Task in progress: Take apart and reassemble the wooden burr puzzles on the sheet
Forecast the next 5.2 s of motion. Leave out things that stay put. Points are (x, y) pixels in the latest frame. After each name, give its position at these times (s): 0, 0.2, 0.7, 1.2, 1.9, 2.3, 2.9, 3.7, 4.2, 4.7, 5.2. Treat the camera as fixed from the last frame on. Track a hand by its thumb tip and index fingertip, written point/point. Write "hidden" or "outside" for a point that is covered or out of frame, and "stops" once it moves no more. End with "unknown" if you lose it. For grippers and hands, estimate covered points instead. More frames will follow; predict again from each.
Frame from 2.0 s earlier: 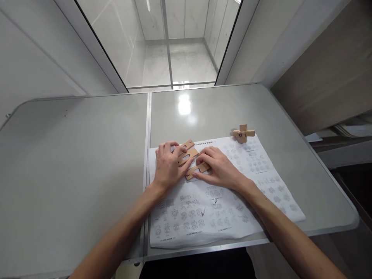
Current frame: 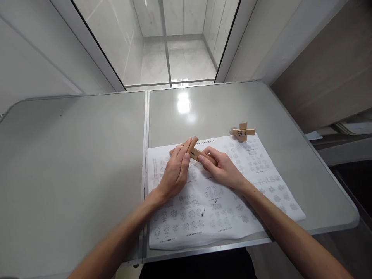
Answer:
flat wooden puzzle piece with side notch, marked 2: (197, 155) (196, 155) (201, 157) (195, 153) (197, 153) (196, 153) (196, 154) (193, 151) (194, 150) (198, 145) (205, 138)
flat wooden puzzle piece with central slot: (189, 148) (189, 148) (194, 151) (183, 143) (186, 144) (188, 144) (188, 146) (198, 155) (199, 154) (203, 150) (208, 143)
left hand: (187, 155)/(194, 138) (188, 155)/(195, 138) (195, 159)/(200, 141) (180, 145)/(188, 139) (185, 147)/(193, 143) (186, 147)/(195, 146) (188, 149)/(197, 149) (203, 162)/(201, 164) (201, 160)/(204, 154) (195, 157)/(195, 147) (181, 151)/(178, 145)
right hand: (198, 158)/(204, 165) (198, 158)/(204, 165) (198, 159)/(203, 166) (200, 155)/(202, 165) (200, 157)/(203, 167) (200, 157)/(201, 167) (200, 157)/(203, 168) (201, 158)/(201, 166) (202, 156)/(200, 164) (206, 152)/(203, 160) (212, 146)/(209, 154)

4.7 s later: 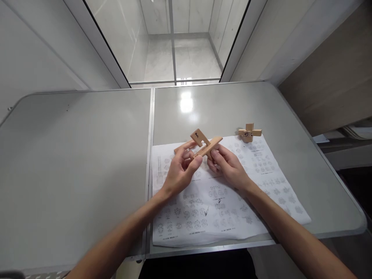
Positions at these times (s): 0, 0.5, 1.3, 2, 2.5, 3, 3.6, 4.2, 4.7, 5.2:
flat wooden puzzle piece with side notch, marked 2: (204, 143) (211, 136) (212, 135) (207, 138) (204, 138) (204, 139) (202, 140) (201, 148) (197, 150) (208, 143)
flat wooden puzzle piece with central slot: (208, 148) (214, 142) (215, 141) (214, 141) (211, 142) (209, 142) (204, 155) (198, 159) (191, 159) (205, 138)
flat wooden puzzle piece with side notch, marked 1: (180, 150) (186, 145) (183, 136) (203, 149) (205, 151) (204, 148) (202, 148) (206, 156) (204, 156) (211, 140)
left hand: (201, 155)/(200, 145) (185, 149)/(182, 143) (179, 140)/(182, 144) (189, 146)/(197, 150) (192, 148)/(201, 150) (189, 148)/(199, 148) (187, 147)/(196, 147) (193, 150)/(192, 154) (189, 147)/(190, 153) (187, 142)/(190, 145)
right hand: (212, 151)/(207, 158) (218, 144)/(214, 152) (218, 143)/(217, 153) (214, 144)/(219, 158) (211, 147)/(217, 160) (210, 149)/(218, 163) (207, 153)/(208, 163) (205, 162)/(196, 167) (200, 167)/(198, 178) (210, 151)/(214, 166)

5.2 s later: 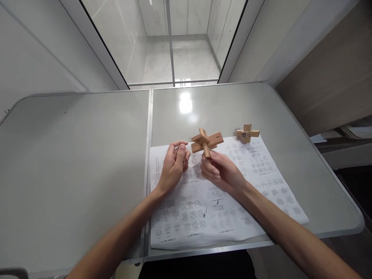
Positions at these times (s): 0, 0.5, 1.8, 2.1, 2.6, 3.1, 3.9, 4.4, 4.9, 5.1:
flat wooden puzzle piece with side notch, marked 2: (206, 145) (230, 128) (229, 133) stops
flat wooden puzzle piece with central slot: (203, 139) (229, 135) stops
flat wooden puzzle piece with side notch, marked 1: (209, 142) (234, 131) (231, 133) stops
left hand: (186, 144)/(188, 147) (188, 147)/(189, 148) (198, 156)/(197, 157) (194, 153)/(192, 153) (156, 145)/(147, 161) (144, 142)/(141, 159) (146, 141)/(143, 154) stops
right hand: (208, 152)/(212, 167) (231, 134)/(228, 142) (198, 156)/(200, 161) (196, 158)/(199, 164) (193, 161)/(196, 167) (191, 164)/(194, 169) (192, 166)/(207, 171) stops

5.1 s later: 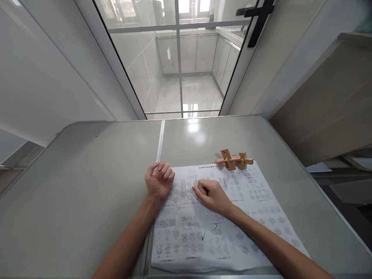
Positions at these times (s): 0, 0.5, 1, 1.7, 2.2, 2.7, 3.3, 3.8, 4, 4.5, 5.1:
chunky light wooden burr puzzle: (242, 161) (242, 161) (242, 161) (242, 161) (242, 161) (242, 161) (245, 161) (255, 161) (259, 163) (213, 192) (202, 190)
left hand: (161, 163)/(157, 172) (161, 164)/(155, 176) (165, 164)/(155, 177) (172, 166)/(158, 176) (174, 169)/(159, 177) (174, 169)/(159, 177) (174, 170)/(160, 177) (174, 170)/(161, 177) (174, 170)/(162, 178) (197, 184)/(191, 188) (209, 200)/(204, 178)
right hand: (195, 187)/(209, 194) (195, 187)/(209, 194) (202, 183)/(220, 191) (257, 155)/(252, 171) (300, 151)/(282, 162) (271, 147)/(273, 156) (254, 150)/(253, 154) (266, 146)/(265, 155) (266, 146)/(267, 154) (219, 171)/(220, 181) (213, 178)/(211, 180)

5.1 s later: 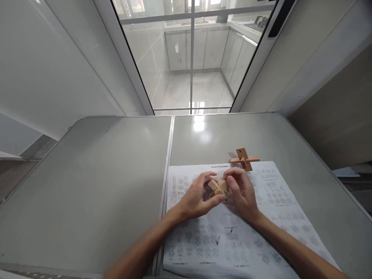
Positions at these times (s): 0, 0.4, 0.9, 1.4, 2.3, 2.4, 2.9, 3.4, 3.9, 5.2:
chunky light wooden burr puzzle: (219, 189) (211, 176) (215, 182) (214, 181) (213, 180) (213, 180) (214, 182) (214, 181) (213, 179) (206, 171)
left hand: (224, 200)/(218, 177) (216, 190)/(204, 164) (222, 200)/(211, 169) (219, 196)/(211, 171) (220, 196)/(210, 170) (222, 197)/(211, 169) (221, 199)/(212, 171) (222, 197)/(212, 170) (221, 195)/(208, 167) (200, 170)/(197, 160)
right hand: (229, 177)/(226, 178) (223, 173)/(217, 179) (220, 184)/(217, 190) (218, 184)/(214, 184) (219, 183)/(213, 181) (220, 182)/(213, 184) (218, 184)/(216, 191) (219, 182)/(212, 180) (219, 182)/(214, 180) (217, 176)/(214, 174)

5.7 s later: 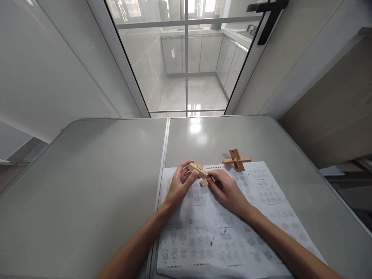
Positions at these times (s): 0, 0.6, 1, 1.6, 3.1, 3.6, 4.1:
chunky light wooden burr puzzle: (199, 173) (200, 174) (200, 174) (203, 176) (206, 180) (208, 176) (207, 175)
left hand: (197, 171)/(194, 163) (197, 170)/(194, 163) (200, 174)/(194, 163) (208, 186)/(199, 165) (211, 193)/(202, 168) (206, 184)/(199, 166) (208, 188)/(200, 168)
right hand: (209, 180)/(205, 178) (208, 181)/(205, 181) (208, 181)/(205, 176) (209, 180)/(206, 179) (217, 177)/(211, 187) (219, 171)/(213, 180) (218, 171)/(212, 176)

